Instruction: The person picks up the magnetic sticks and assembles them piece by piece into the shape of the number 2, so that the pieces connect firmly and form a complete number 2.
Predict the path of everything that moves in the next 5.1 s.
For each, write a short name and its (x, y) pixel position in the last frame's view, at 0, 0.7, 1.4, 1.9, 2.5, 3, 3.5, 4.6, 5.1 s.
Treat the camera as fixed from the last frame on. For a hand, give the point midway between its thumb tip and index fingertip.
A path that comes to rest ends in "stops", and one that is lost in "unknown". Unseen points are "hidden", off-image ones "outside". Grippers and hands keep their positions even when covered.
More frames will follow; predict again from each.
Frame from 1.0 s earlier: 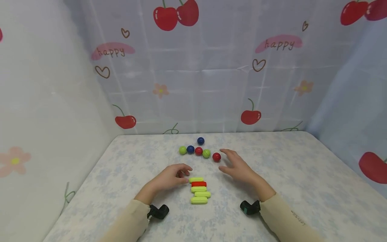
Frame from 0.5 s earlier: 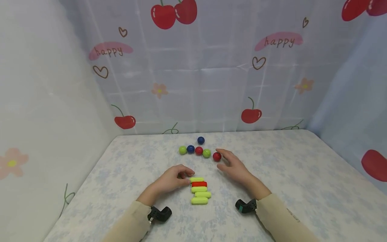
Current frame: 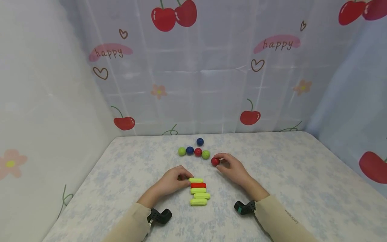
red magnetic ball: (215, 161) (215, 165) (214, 166) (213, 168) (213, 168) (212, 170) (212, 169) stops
yellow-green magnetic stick: (196, 180) (194, 173) (200, 167) stops
left hand: (193, 180) (192, 174) (198, 169) (199, 170) (198, 169) (198, 168) (198, 168) (192, 161) (184, 149)
right hand: (217, 162) (217, 164) (216, 166) stops

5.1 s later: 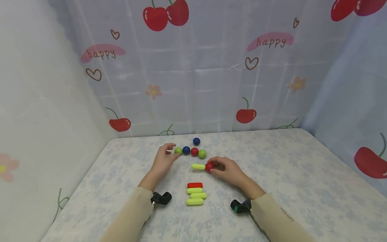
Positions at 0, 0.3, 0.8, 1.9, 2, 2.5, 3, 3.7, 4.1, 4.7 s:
red magnetic ball: (209, 167) (209, 167) (209, 167) (209, 167) (209, 167) (209, 167) (209, 167) (208, 166) (208, 165) (203, 162)
green magnetic ball: (178, 151) (178, 151) (179, 152) (184, 166) (185, 167) (187, 168) (187, 168) (186, 166) (186, 165) (182, 166)
left hand: (180, 150) (179, 148) (182, 152) (188, 166) (188, 166) (190, 168) (190, 167) (190, 167) (190, 164) (186, 164)

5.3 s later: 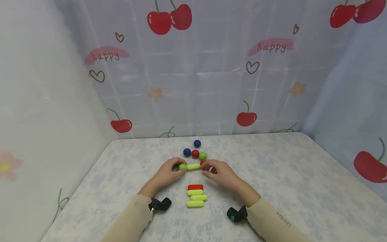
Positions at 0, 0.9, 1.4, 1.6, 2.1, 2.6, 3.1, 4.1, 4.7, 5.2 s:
red magnetic stick: (195, 187) (195, 187) (197, 183) (198, 183) (200, 177) (209, 168) (211, 166) (208, 168) (207, 169) (204, 172)
right hand: (203, 171) (198, 183) (199, 183) (199, 183) (203, 178) (211, 170) (214, 168) (208, 170) (206, 171) (204, 173)

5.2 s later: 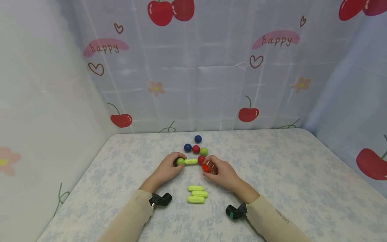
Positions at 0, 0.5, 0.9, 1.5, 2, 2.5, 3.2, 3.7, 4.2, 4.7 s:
green magnetic ball: (204, 152) (204, 152) (204, 152) (204, 152) (204, 152) (203, 152) (207, 154) (211, 157) (208, 174) (206, 177)
right hand: (205, 170) (205, 171) (204, 171) (206, 167) (210, 157) (207, 148) (208, 152) (211, 156) (208, 173) (206, 176)

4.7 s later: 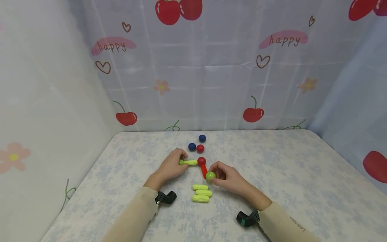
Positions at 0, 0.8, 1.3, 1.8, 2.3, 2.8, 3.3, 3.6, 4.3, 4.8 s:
red magnetic ball: (201, 161) (202, 160) (201, 160) (201, 160) (201, 160) (203, 160) (207, 157) stops
yellow-green magnetic stick: (191, 163) (193, 161) (192, 161) (192, 161) (191, 161) (193, 161) (197, 158) stops
red magnetic stick: (204, 171) (204, 169) (204, 168) (204, 168) (204, 168) (206, 167) (210, 164) stops
left hand: (189, 161) (200, 160) (199, 160) (199, 160) (197, 158) (194, 153) (206, 179) (206, 183) stops

